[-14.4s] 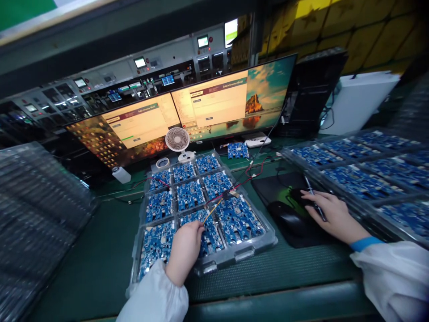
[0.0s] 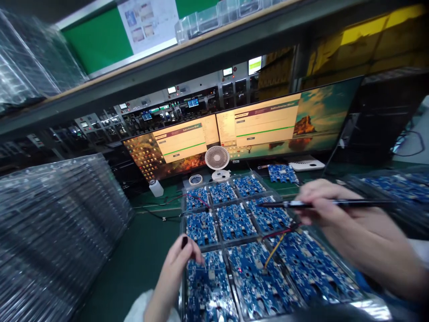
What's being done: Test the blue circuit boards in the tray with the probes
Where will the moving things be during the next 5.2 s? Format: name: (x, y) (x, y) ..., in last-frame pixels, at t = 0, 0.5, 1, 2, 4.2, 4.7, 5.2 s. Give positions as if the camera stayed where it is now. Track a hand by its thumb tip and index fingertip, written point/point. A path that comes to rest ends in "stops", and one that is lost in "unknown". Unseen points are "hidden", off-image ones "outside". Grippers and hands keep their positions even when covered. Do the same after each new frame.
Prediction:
black marker pen: (325, 204) (217, 201) (213, 209) (211, 214) hidden hidden (350, 299)
black pen cap: (184, 241) (195, 240) (197, 242) (197, 243) hidden hidden (320, 268)
red and black test lead: (194, 204) (194, 204) (194, 204) (194, 204) (197, 202) (195, 201) (186, 253)
left hand: (195, 243)/(198, 257) (200, 241)/(202, 236) (199, 245)/(203, 237) (199, 244)/(203, 236) (204, 209)/(202, 205) (201, 209)/(202, 206) (208, 273)/(212, 275)
right hand: (310, 197)/(303, 204) (215, 201)/(215, 201) (206, 209)/(208, 211) (204, 213)/(208, 215) unknown

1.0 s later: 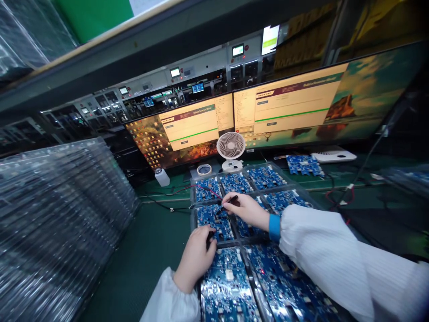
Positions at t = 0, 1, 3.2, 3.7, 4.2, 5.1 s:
black marker pen: (229, 202) (226, 208) hidden hidden outside outside
black pen cap: (210, 237) (210, 238) hidden hidden (373, 281) (327, 281)
red and black test lead: (204, 189) (204, 189) (209, 194) (208, 193) (206, 257) (209, 264)
left hand: (213, 240)/(216, 231) (213, 240)/(216, 231) (217, 201)/(214, 197) (214, 202)/(215, 198) (229, 276)/(231, 277) (232, 287)/(234, 293)

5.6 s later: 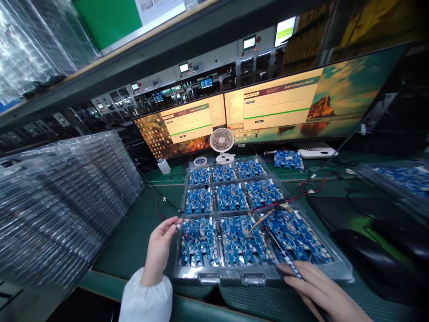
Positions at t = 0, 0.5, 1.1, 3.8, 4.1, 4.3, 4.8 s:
black marker pen: (290, 263) (289, 262) (287, 260) outside (398, 245) (303, 239) (277, 232)
black pen cap: (270, 233) (272, 236) (270, 234) hidden hidden (258, 260) (259, 261)
right hand: (300, 294)/(283, 280) (300, 293)/(283, 279) (298, 293)/(282, 279) (398, 290)/outside (366, 231)/(353, 244) (289, 233)/(290, 241) (263, 226)/(265, 233)

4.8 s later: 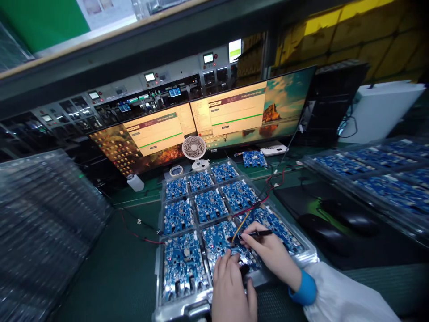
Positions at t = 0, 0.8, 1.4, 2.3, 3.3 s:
black marker pen: (255, 235) (256, 237) (274, 240) (350, 227) (340, 227)
black pen cap: (244, 270) (243, 269) (231, 256) (304, 223) (312, 206)
yellow-ended red test lead: (241, 225) (241, 225) (241, 225) (241, 221) (247, 212)
left hand: (241, 279)/(241, 257) (242, 278)/(240, 257) (232, 261)/(232, 255) (230, 240)/(230, 235) (233, 224)/(236, 222)
right hand: (242, 233)/(245, 238) (242, 234)/(246, 240) (265, 239)/(266, 243) (336, 222)/(334, 225) (331, 222)/(315, 219)

